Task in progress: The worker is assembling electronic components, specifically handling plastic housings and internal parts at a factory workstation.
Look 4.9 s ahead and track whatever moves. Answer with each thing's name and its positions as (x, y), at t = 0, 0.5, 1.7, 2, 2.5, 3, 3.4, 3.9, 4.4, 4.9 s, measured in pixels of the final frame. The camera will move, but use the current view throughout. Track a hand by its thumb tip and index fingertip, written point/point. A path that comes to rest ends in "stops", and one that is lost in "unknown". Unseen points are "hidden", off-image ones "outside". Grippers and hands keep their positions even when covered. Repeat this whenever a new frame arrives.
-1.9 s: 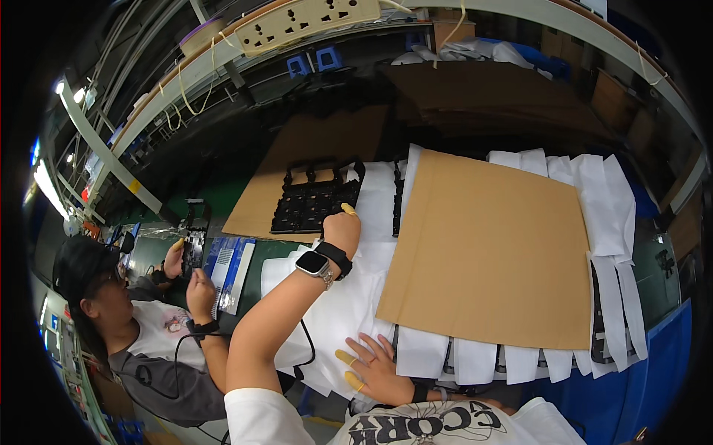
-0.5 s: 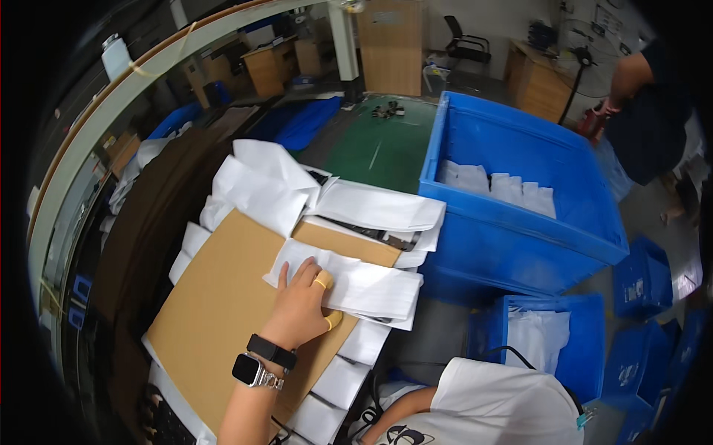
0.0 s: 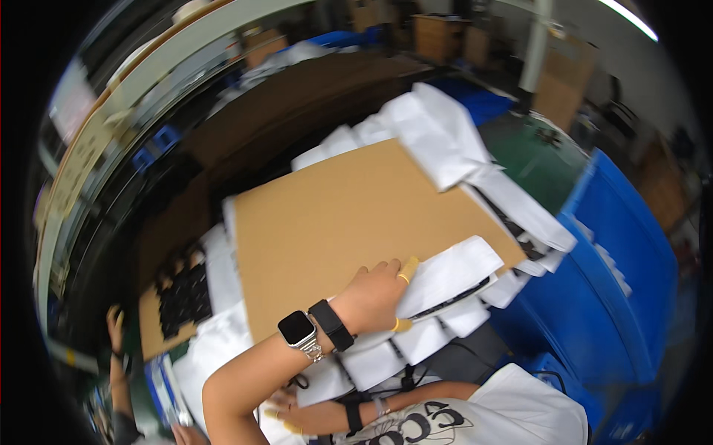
black plastic housing: (448, 300) (266, 348) (235, 393) (237, 386) (185, 393) (186, 396) (190, 397) (227, 389) (221, 265) (201, 271)
white foam sheet: (446, 278) (249, 315) (239, 397) stops
left hand: (406, 321)/(408, 265) (245, 364)/(224, 340) (272, 431)/(239, 410) (273, 424)/(229, 402) (195, 434)/(197, 387) (167, 426)/(177, 374) (183, 443)/(198, 385) (222, 433)/(243, 402) (244, 294)/(223, 279) (221, 297)/(203, 283)
right hand: (289, 422)/(272, 409) (301, 426)/(295, 415) (299, 419)/(278, 405) (299, 423)/(278, 405) (312, 417)/(288, 398) (305, 417)/(282, 404) (307, 419)/(287, 405) (311, 421)/(295, 411) (300, 423)/(277, 409) (299, 423)/(276, 407)

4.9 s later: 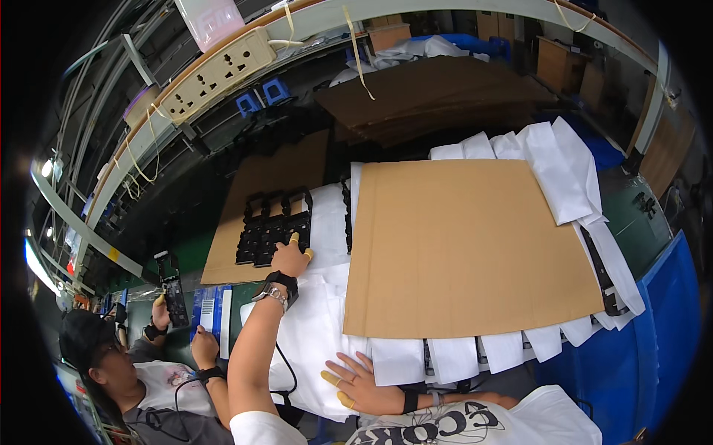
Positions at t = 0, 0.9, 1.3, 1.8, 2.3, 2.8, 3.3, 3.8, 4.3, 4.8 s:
black plastic housing: hidden hidden hidden (502, 217) (282, 332) (320, 309) (284, 344) (290, 336) (269, 343) (250, 319)
white foam sheet: (554, 175) (554, 175) (556, 171) (486, 212) (291, 363) (311, 332) (301, 349) stops
left hand: (309, 253)/(295, 233) (478, 310)/(478, 283) (549, 231)/(563, 201) (475, 263)/(473, 230) (292, 399)/(279, 368) (318, 379)/(289, 349) (290, 369)/(260, 344) (292, 377)/(255, 348) (226, 368)/(228, 332) (227, 365)/(236, 326)
right hand: (342, 395)/(327, 373) (332, 394)/(319, 376) (329, 378)/(317, 362) (331, 374)/(320, 357) (341, 398)/(328, 378) (341, 396)/(336, 368) (359, 388)/(343, 373) (354, 397)/(339, 380) (357, 389)/(345, 377) (358, 389)/(348, 379)

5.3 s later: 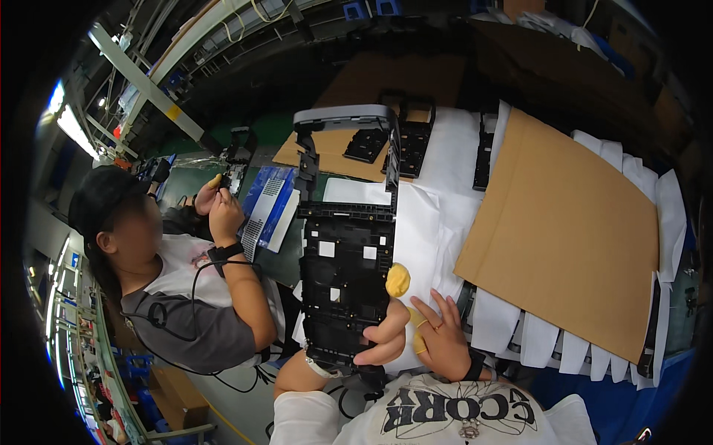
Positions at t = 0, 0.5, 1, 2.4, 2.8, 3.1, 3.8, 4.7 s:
black plastic housing: (348, 250) (330, 137) (325, 127) (346, 131) stops
black plastic housing: hidden hidden hidden hidden (679, 249) (667, 230) (417, 262) (356, 248)
white foam sheet: (671, 226) (671, 226) (671, 226) (671, 226) (666, 216) (656, 206) (414, 259) (399, 272)
left hand: (346, 304)/(379, 320) (311, 147)/(310, 134) (332, 142)/(321, 140) (600, 226)/(597, 220) (657, 274)/(657, 263) (644, 253)/(642, 239) (389, 335)/(384, 319) (369, 315)/(348, 275)
right hand: (418, 338)/(409, 316) (408, 334)/(400, 315) (394, 339)/(400, 325) (384, 335)/(384, 311) (397, 325)/(397, 300) (397, 326)/(397, 300) (393, 335)/(393, 313) (408, 352)/(416, 315)

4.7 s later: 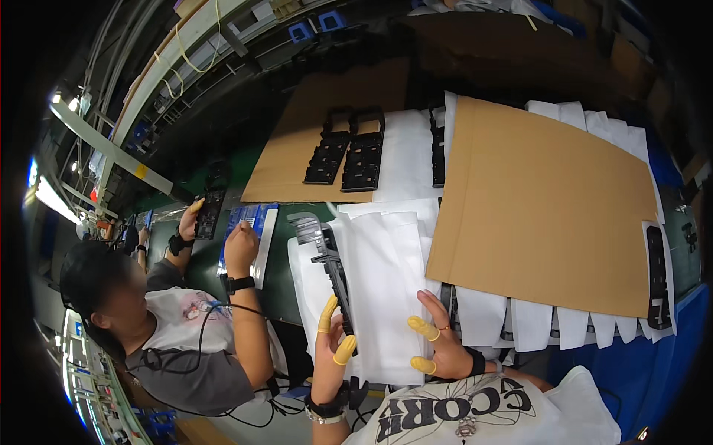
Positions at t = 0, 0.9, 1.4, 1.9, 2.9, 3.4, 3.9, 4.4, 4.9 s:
black plastic housing: (330, 273) (331, 305) (304, 283) (295, 222) (288, 174) (286, 160) stops
black plastic housing: (657, 276) (657, 276) (657, 276) (657, 276) (657, 276) (649, 280) (626, 300) (343, 306) (372, 299)
white foam sheet: (666, 276) (666, 276) (666, 276) (666, 276) (666, 276) (664, 285) (639, 280) (326, 268) (351, 291)
left hand: (356, 334)/(330, 299) (306, 361)/(368, 339) (258, 314)/(314, 270) (291, 257)/(301, 226) (415, 212)/(399, 188) (637, 269)/(661, 251) (618, 299)/(623, 267) (350, 320)/(315, 285) (294, 346)/(260, 318)
right hand: (402, 362)/(401, 326) (413, 352)/(406, 344) (413, 344)/(407, 338) (409, 346)/(401, 337) (390, 346)/(381, 332) (380, 347)/(377, 330) (385, 347)/(380, 334) (388, 347)/(386, 337) (393, 348)/(396, 316)

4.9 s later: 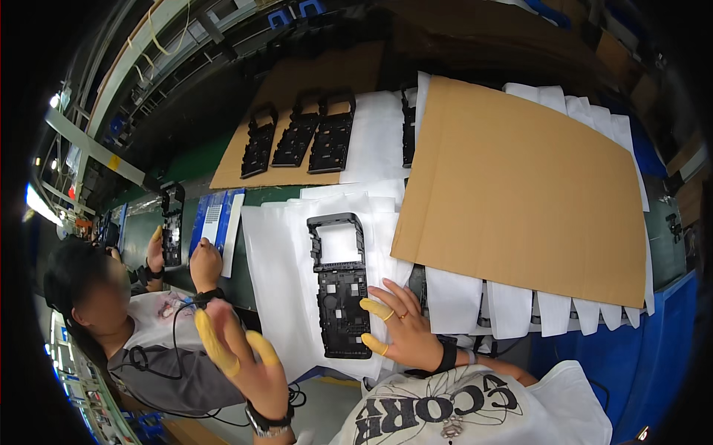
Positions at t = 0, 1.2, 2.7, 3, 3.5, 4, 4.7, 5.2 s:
black plastic housing: (341, 287) (292, 291) (283, 302) (287, 307) (288, 273) (319, 148) (349, 119) (314, 136)
left hand: (258, 339)/(221, 311) (277, 334)/(316, 296) (233, 311)/(281, 277) (245, 314)/(285, 274) (247, 313)/(297, 273) (320, 163)/(315, 140) (364, 139)/(352, 121) (411, 187)/(390, 180)
right hand: (365, 338)/(366, 305) (384, 336)/(378, 317) (378, 327)/(375, 308) (378, 328)/(376, 309) (372, 336)/(370, 316) (363, 338)/(361, 319) (359, 336)/(358, 313) (357, 340)/(354, 314)

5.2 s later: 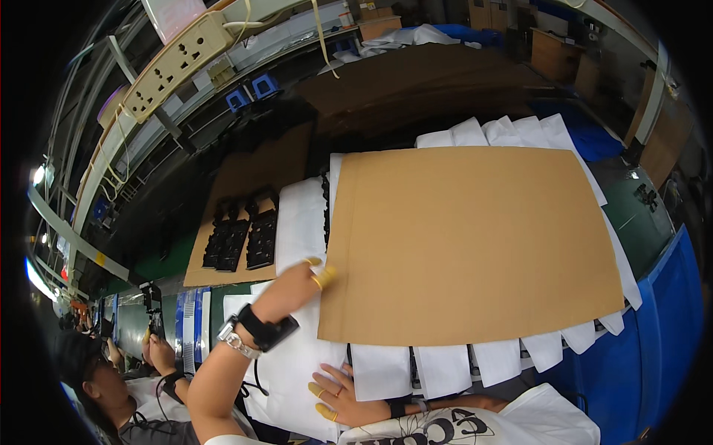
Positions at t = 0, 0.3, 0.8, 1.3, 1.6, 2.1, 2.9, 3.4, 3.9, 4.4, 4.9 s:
black plastic housing: (326, 209) (326, 209) (326, 209) (326, 209) (326, 209) (330, 205) (323, 202) (315, 213) (212, 299) (273, 366) (263, 368)
white foam sheet: (301, 222) (301, 222) (301, 222) (301, 222) (301, 222) (301, 222) (294, 213) (288, 215) (234, 247) (292, 366) (294, 365)
large cardboard sheet: (470, 245) (463, 251) (433, 203) (416, 88) (410, 89) (410, 89) (410, 89) (410, 89) (410, 89) hidden hidden
left hand: (333, 273)/(320, 267) (334, 294)/(323, 276) (261, 248)/(250, 216) (295, 121)/(298, 115) (318, 141)/(306, 120) (338, 248)/(338, 199) (349, 239)/(330, 211) (317, 219)/(293, 192) (227, 391)/(200, 332) (279, 404)/(283, 384) (248, 400)/(285, 381)
right hand: (320, 407)/(313, 386) (319, 410)/(309, 391) (317, 412)/(308, 393) (321, 413)/(304, 397) (318, 414)/(307, 395) (320, 410)/(310, 391) (320, 406)/(312, 388) (319, 407)/(310, 385) (323, 409)/(314, 391) (330, 418)/(320, 394) (336, 420)/(338, 398)

